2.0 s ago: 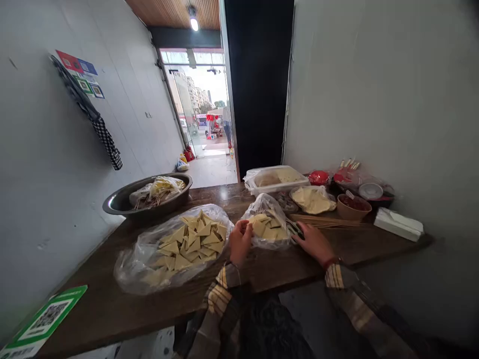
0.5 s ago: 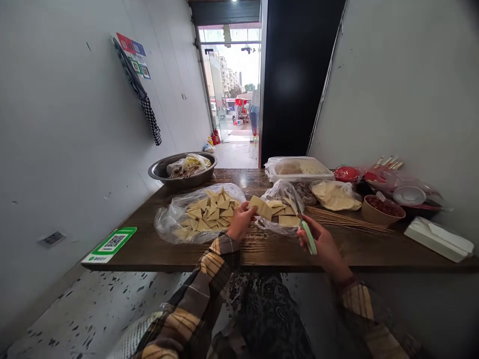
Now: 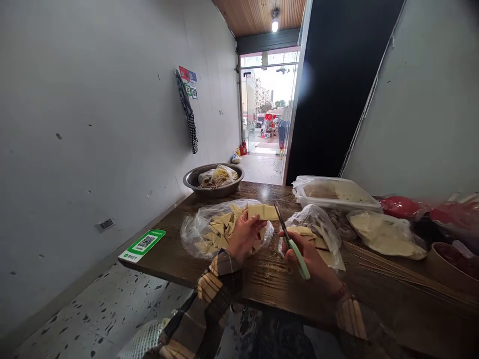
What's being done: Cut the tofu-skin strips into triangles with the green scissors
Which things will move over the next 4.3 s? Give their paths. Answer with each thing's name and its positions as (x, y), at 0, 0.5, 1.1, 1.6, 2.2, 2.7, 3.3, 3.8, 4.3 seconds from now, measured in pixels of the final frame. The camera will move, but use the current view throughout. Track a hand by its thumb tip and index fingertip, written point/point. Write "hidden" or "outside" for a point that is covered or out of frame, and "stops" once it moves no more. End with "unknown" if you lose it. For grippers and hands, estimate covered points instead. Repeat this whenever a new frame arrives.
green-handled scissors: (290, 242) (276, 235) (277, 236) (277, 233) (276, 232) (277, 234) (277, 234) stops
folded tofu-skin strip: (263, 212) (250, 198) (252, 201) (260, 206) (259, 208) (254, 209) (256, 213) (256, 214) (250, 208)
left hand: (260, 214)/(257, 210) (249, 202)/(244, 198) (252, 204)/(246, 202) (261, 209)/(256, 206) (262, 210)/(256, 209) (261, 210)/(255, 209) (258, 209)/(257, 213) (259, 211)/(257, 215) (251, 205)/(249, 205)
right hand: (284, 251)/(277, 235) (270, 244)/(268, 228) (271, 244)/(269, 232) (270, 239)/(267, 230) (270, 237)/(265, 230) (271, 239)/(268, 232) (271, 239)/(269, 230) (268, 235)/(264, 231) (269, 233)/(266, 231)

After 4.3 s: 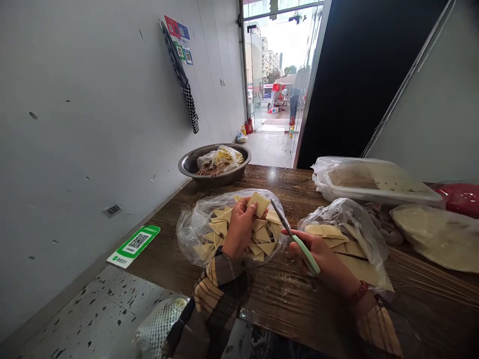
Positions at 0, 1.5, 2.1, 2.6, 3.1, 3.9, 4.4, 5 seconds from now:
green-handled scissors: (293, 236) (294, 244) (294, 242) (292, 243) (292, 242) (289, 243) (290, 242) (309, 226)
folded tofu-skin strip: (259, 204) (268, 205) (268, 207) (269, 210) (272, 214) (270, 221) (257, 206) hidden
left hand: (260, 201)/(258, 200) (272, 207)/(268, 207) (272, 209)/(269, 209) (268, 206)/(268, 212) (271, 209)/(268, 217) (267, 213)/(261, 221) (255, 205)/(257, 205) (269, 218)/(275, 218)
right hand: (287, 243)/(280, 233) (288, 254)/(277, 237) (287, 252)/(280, 239) (285, 254)/(280, 237) (286, 251)/(281, 237) (283, 248)/(275, 239) (285, 250)/(277, 241) (305, 229)/(295, 223)

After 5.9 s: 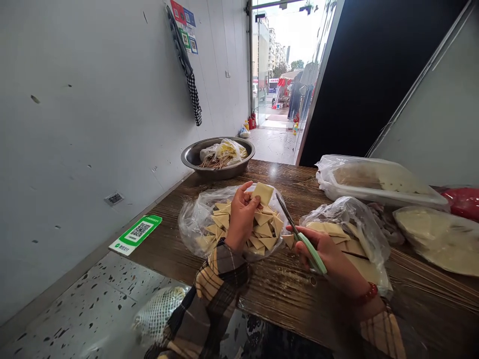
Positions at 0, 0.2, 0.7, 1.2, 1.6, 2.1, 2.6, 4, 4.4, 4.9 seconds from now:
green-handled scissors: (298, 232) (298, 235) (297, 239) (297, 238) (297, 238) (297, 237) (296, 237) (319, 221) (374, 208) (385, 205)
square tofu-skin piece: (263, 193) (263, 193) (268, 196) (273, 199) (273, 200) (276, 204) (276, 206) (254, 196) hidden hidden
left hand: (261, 196)/(256, 185) (263, 195)/(258, 192) (266, 197)/(262, 198) (272, 201)/(267, 202) (274, 201)/(268, 202) (276, 205)/(272, 207) (278, 206)/(272, 210) (256, 197)/(254, 191) (272, 203)/(272, 196) (326, 231)/(325, 226)

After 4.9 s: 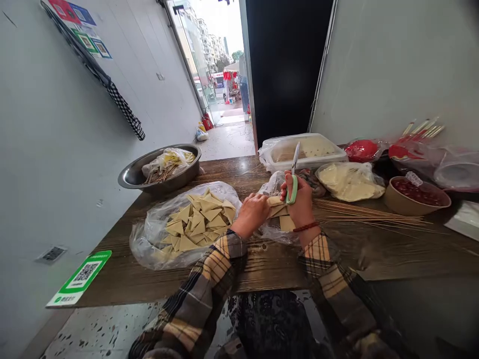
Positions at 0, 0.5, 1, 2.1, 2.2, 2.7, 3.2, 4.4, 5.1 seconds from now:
green-handled scissors: (293, 175) (291, 177) (253, 207) (245, 228) (244, 227) (243, 228) (244, 226) (240, 222) (241, 227)
folded tofu-skin strip: (274, 201) (268, 204) (196, 209) (205, 204) (207, 207) (212, 208) (208, 213) (196, 208) (199, 207)
left hand: (269, 208)/(269, 204) (267, 214)/(262, 205) (208, 208)/(200, 202) (204, 208)/(201, 204) (207, 209)/(204, 206) (211, 210)/(210, 208) (211, 211)/(211, 210) (199, 209)/(199, 207) (203, 210)/(204, 208)
right hand: (286, 175)/(285, 175) (285, 175)/(282, 176) (247, 215)/(242, 207) (240, 240)/(236, 226) (239, 240)/(236, 225) (236, 239)/(234, 226) (239, 236)/(237, 225) (232, 234)/(233, 224) (233, 238)/(233, 225)

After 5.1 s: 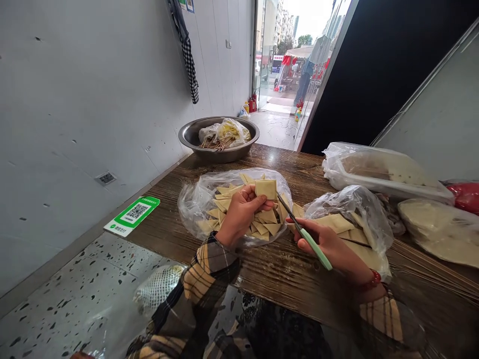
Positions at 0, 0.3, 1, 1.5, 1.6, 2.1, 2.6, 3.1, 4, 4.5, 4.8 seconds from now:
folded tofu-skin strip: (266, 189) (269, 191) (271, 194) (271, 194) (272, 194) (270, 193) (268, 194) (274, 201) (273, 203) (271, 203) (275, 207)
left hand: (272, 196)/(267, 192) (273, 197)/(269, 195) (275, 198)/(270, 202) (276, 199)/(271, 203) (276, 199)/(272, 204) (275, 199)/(271, 205) (271, 195)/(268, 205) (277, 202)/(272, 210) (272, 198)/(268, 209) (270, 197)/(269, 207) (275, 202)/(271, 212)

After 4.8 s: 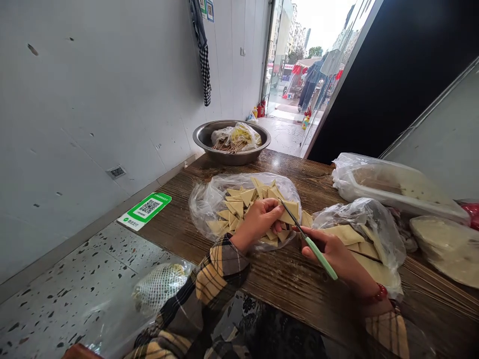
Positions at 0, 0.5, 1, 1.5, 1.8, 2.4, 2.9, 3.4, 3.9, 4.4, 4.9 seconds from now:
green-handled scissors: (306, 238) (307, 239) (341, 218) (349, 216) (348, 215) (355, 217) (358, 218) (360, 216) (367, 215) (367, 215) (363, 215)
folded tofu-skin strip: (288, 212) (287, 214) (256, 191) hidden hidden hidden hidden hidden hidden hidden hidden
small tofu-skin triangle: hidden hidden (304, 234) (304, 234) (306, 232) (289, 195) hidden hidden hidden hidden hidden
clear plastic bag of tofu-skin triangles: (245, 211) (245, 211) (245, 211) (245, 211) (245, 211) (245, 211) (252, 208) (262, 204) (277, 202) stops
left hand: (288, 207)/(283, 217) (287, 209)/(279, 218) (259, 193)/(259, 178) (304, 222)/(309, 213) (305, 241)/(313, 228) (288, 201)/(292, 196) (240, 203)/(229, 183) (253, 219)/(241, 189) (272, 208)/(264, 184) (323, 216)/(319, 211) (331, 224)/(329, 222)
right hand: (299, 249)/(294, 230) (299, 244)/(293, 230) (333, 221)/(327, 211) (341, 217)/(333, 208) (339, 218)/(331, 209) (347, 220)/(337, 211) (354, 220)/(340, 211) (355, 219)/(341, 210) (362, 215)/(348, 207) (362, 215)/(347, 207) (357, 217)/(345, 206)

